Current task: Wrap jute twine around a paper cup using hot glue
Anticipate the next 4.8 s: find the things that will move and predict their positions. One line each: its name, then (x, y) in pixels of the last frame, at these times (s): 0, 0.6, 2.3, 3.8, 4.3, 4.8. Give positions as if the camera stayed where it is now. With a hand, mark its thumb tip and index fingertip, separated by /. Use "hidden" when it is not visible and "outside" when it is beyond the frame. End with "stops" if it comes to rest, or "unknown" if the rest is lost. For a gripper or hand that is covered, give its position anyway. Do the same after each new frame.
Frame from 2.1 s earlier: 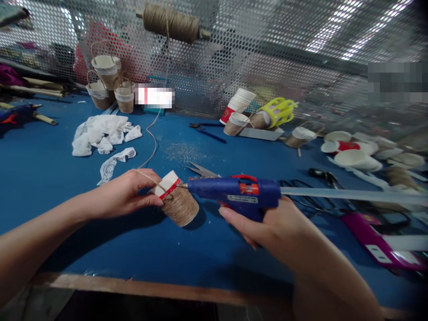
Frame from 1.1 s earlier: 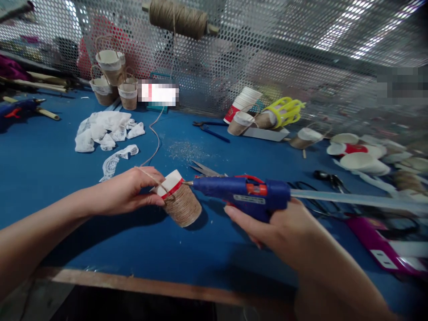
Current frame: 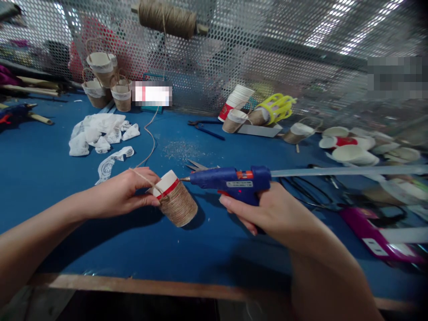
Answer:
blue hot glue gun: (233, 182) (238, 186) (242, 192) (217, 144) (217, 147) (217, 154)
left hand: (161, 202)/(160, 205) (161, 202)/(161, 203) (161, 202)/(164, 203) (164, 203)/(165, 205) (165, 203)/(163, 205) (167, 208)/(170, 204)
right hand: (219, 199)/(244, 222) (218, 201)/(244, 222) (228, 205)/(221, 216) (215, 147)/(219, 159) (174, 156)/(181, 155) (175, 165)/(178, 172)

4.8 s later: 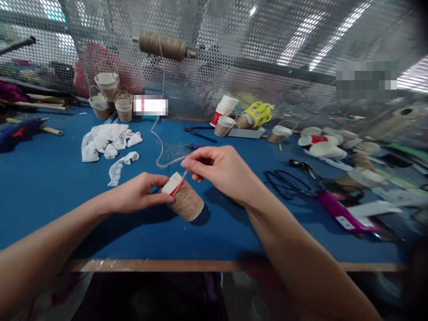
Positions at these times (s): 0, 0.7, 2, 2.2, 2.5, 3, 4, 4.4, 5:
twine-wrapped paper cup with red stripe: (184, 198) (189, 205) (185, 206) (183, 205) (184, 200) (187, 201) (194, 191) (193, 193) (191, 195)
jute twine strand: (160, 164) (175, 163) (175, 161) (171, 160) stops
left hand: (176, 198)/(177, 197) (178, 206)/(179, 206) (189, 209)/(183, 202) (189, 207)/(185, 203) (185, 206)/(182, 202) (186, 207)/(186, 204) (183, 200)/(182, 189) (182, 195)/(182, 192) (180, 202)/(182, 196)
right hand: (182, 162)/(183, 168) (192, 172)/(198, 178) (187, 175)/(191, 187) (186, 177)/(191, 187) (192, 175)/(192, 182) (190, 176)/(191, 184) (190, 168)/(187, 175) (186, 174)/(178, 176) (187, 171)/(188, 179)

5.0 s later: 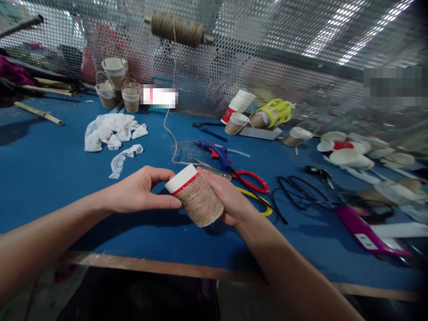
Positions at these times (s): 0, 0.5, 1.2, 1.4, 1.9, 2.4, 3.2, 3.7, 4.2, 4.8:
twine-wrapped paper cup with red stripe: (195, 195) (192, 197) (187, 201) (186, 200) (183, 200) (185, 199) (181, 179) (187, 176) (186, 184) (178, 174)
blue hot glue gun: (216, 152) (216, 152) (216, 152) (216, 152) (216, 152) (216, 152) (216, 152) (216, 152) (214, 149) (234, 161)
jute twine strand: (175, 156) (175, 155) (176, 157) (174, 156) (176, 156) (172, 154) (170, 153) (160, 149) (162, 151) (161, 144)
left hand: (182, 202)/(185, 195) (179, 206)/(181, 197) (190, 201)/(186, 200) (189, 201)/(186, 199) (190, 203)/(191, 197) (190, 199)/(192, 194) (185, 192)/(184, 194) (182, 187)/(182, 190) (181, 193)/(180, 195) (175, 182)/(174, 186)
right hand: (192, 170)/(192, 177) (196, 168)/(198, 179) (194, 178)/(197, 185) (193, 178)/(196, 186) (191, 179)/(193, 186) (191, 176)/(191, 184) (187, 186)/(190, 190) (211, 162)/(207, 154) (215, 149)/(217, 147) (218, 174)/(215, 175)

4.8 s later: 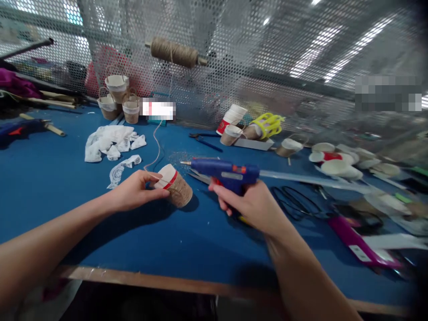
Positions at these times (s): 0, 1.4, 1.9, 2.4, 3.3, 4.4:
blue hot glue gun: (226, 173) (216, 204) hidden hidden (223, 199) (225, 188)
left hand: (171, 193)/(170, 196) (173, 191)/(179, 189) (171, 193)/(179, 182) (169, 194)/(177, 184) (169, 194)/(175, 186) (167, 193)/(175, 180)
right hand: (211, 186)/(209, 187) (211, 206)/(204, 211) unknown

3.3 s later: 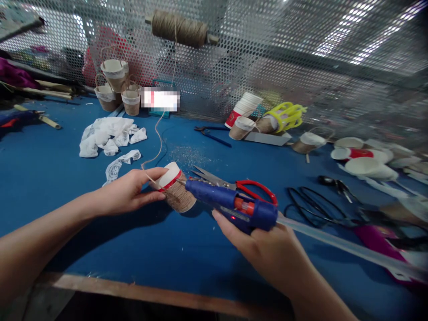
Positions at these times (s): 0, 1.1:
blue hot glue gun: (233, 204) (235, 190)
right hand: (227, 211)/(214, 214) (219, 202)/(231, 225)

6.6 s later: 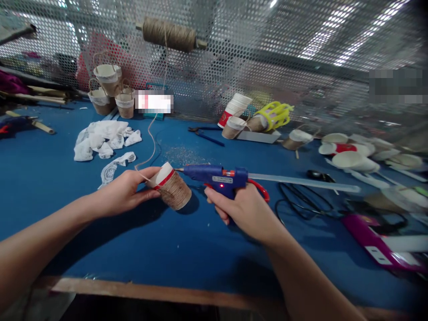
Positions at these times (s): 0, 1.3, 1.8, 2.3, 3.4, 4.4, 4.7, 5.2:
twine-wrapped paper cup with red stripe: (173, 187) (164, 178) (175, 195) (179, 208) (178, 211) (179, 212) (178, 207) (178, 212)
blue hot glue gun: (217, 177) (217, 157) stops
jute twine strand: (152, 155) (147, 154) (159, 156) (166, 160) (172, 159) (179, 153) (182, 151) (177, 155)
left hand: (163, 193)/(170, 183) (164, 192)/(165, 193) (166, 199)/(165, 195) (166, 211)/(166, 208) (166, 214)/(168, 212) (162, 215)/(163, 217) (161, 211)/(165, 211) (160, 216)/(161, 219)
right hand: (205, 189)/(214, 209) (156, 188)/(165, 187) (182, 172)/(184, 176) (192, 178)/(194, 183) (197, 182)/(198, 186) (194, 179)/(195, 188) (207, 175)/(207, 182) (192, 180)/(194, 187)

